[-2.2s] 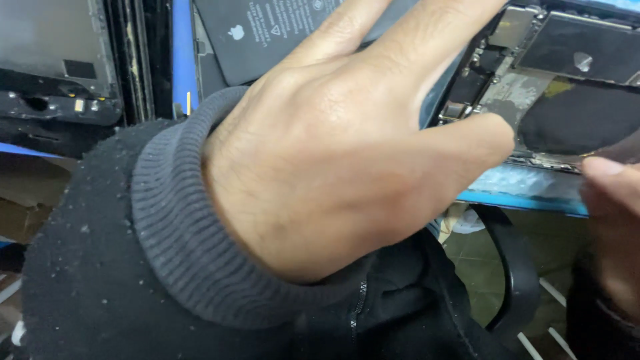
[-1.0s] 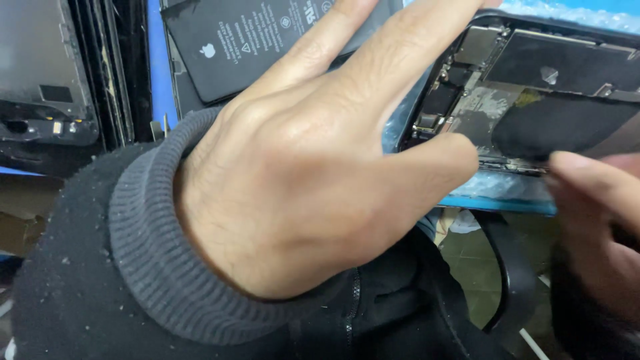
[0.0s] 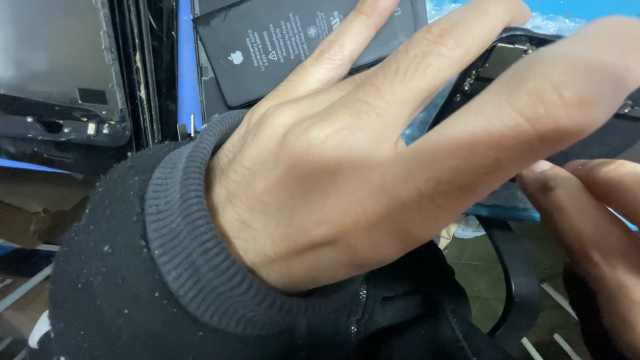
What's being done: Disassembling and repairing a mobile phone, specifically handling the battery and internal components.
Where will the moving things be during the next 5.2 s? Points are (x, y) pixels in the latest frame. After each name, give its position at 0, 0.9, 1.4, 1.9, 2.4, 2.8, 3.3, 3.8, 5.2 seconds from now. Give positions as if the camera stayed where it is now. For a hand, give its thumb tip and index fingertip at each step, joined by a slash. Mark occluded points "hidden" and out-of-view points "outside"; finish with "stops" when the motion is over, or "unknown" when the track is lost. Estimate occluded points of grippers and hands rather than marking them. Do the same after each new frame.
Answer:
opened black phone chassis: (570, 120) (565, 121) (617, 143) (597, 149) (598, 153) (603, 153) outside outside outside
thin black strip tool: hidden hidden hidden hidden hidden hidden hidden (598, 174) outside
left hand: (447, 165)/(544, 87) (447, 124)/(551, 12) (436, 189)/(610, 54) (461, 230)/(497, 177) (448, 238)/(500, 193) (445, 238)/(507, 179) (510, 234)/(575, 162) outside unknown

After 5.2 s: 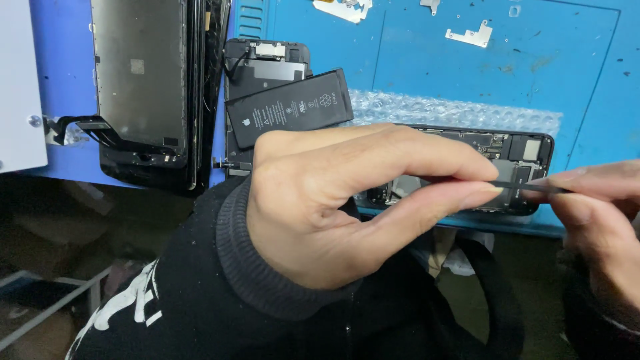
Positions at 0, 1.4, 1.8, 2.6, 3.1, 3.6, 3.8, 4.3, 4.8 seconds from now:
thin black strip tool: (528, 187) (533, 186) (533, 189) (537, 198) (522, 202) (520, 199) (525, 200) (511, 197) (492, 198)
left hand: (476, 195)/(467, 172) (454, 180)/(473, 182) (457, 184)/(481, 187) (466, 194)/(489, 197) (480, 218)/(479, 217) (462, 211)/(477, 215) (464, 214)/(474, 217) (461, 201)/(475, 197) (440, 206)/(449, 196)
right hand: (563, 195)/(547, 199) (573, 197)/(561, 199) (576, 200)/(558, 199) (581, 214)/(559, 204) (550, 209)/(541, 204) (558, 206)/(547, 205) (562, 205)/(546, 206) (549, 222)/(551, 191) (517, 215)/(528, 191)

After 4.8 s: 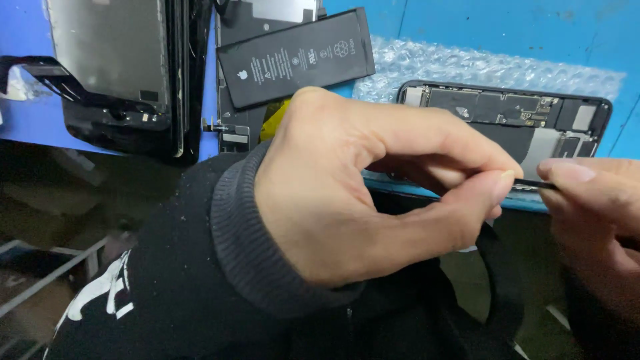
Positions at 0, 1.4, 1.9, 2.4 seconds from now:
opened black phone chassis: (500, 134) (479, 146) (518, 169) (629, 61)
left hand: (493, 195)/(504, 183) (373, 165)/(409, 116) (422, 182)/(488, 118) (561, 232)/(542, 110)

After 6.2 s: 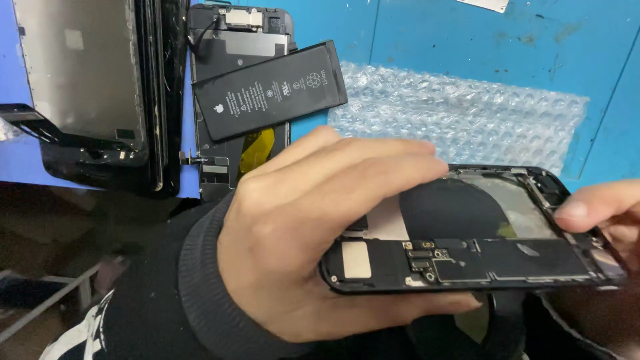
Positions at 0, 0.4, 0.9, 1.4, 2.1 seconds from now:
opened black phone chassis: (470, 228) (426, 195) (411, 174) (416, 171) (419, 175)
thin black strip tool: hidden (580, 215) (606, 213) (568, 195) (484, 157)
left hand: (450, 301)/(437, 155) (398, 231)/(431, 153) (382, 204)/(413, 149) (442, 231)/(448, 193) (401, 201)/(437, 144)

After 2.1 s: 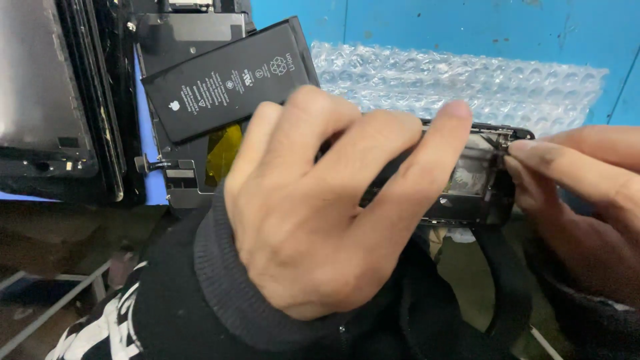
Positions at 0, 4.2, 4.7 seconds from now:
opened black phone chassis: (415, 172) (413, 197) (413, 197)
thin black strip tool: (492, 141) (586, 309) (561, 238)
left hand: (396, 202)/(435, 136) (503, 296)/(512, 287) (504, 305)/(516, 289)

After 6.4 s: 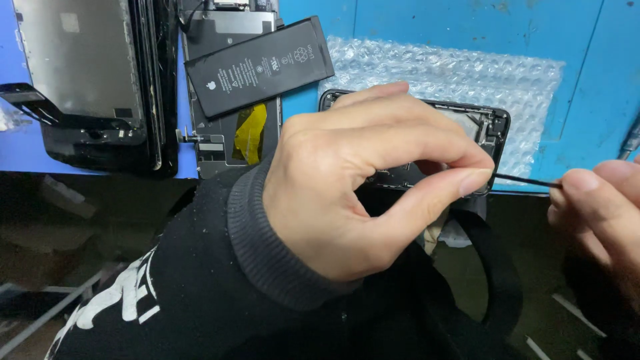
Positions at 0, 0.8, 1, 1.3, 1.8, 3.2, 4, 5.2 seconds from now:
thin black strip tool: (526, 181) (490, 161) (468, 137) (471, 118) (471, 114) hidden hidden (462, 115)
left hand: (472, 178)/(458, 178) (451, 166)/(461, 144) (398, 148)/(424, 112) (412, 206)/(413, 95) (397, 199)/(422, 112) (395, 197)/(425, 107) (403, 195)/(426, 107) (401, 197)/(429, 109)
right hand: (578, 220)/(600, 194) (520, 181)/(529, 154) (505, 159)/(505, 131) (507, 148)/(506, 120) (509, 138)/(502, 113) (490, 178)/(482, 136) (483, 183)/(476, 145) (487, 144)/(480, 106)

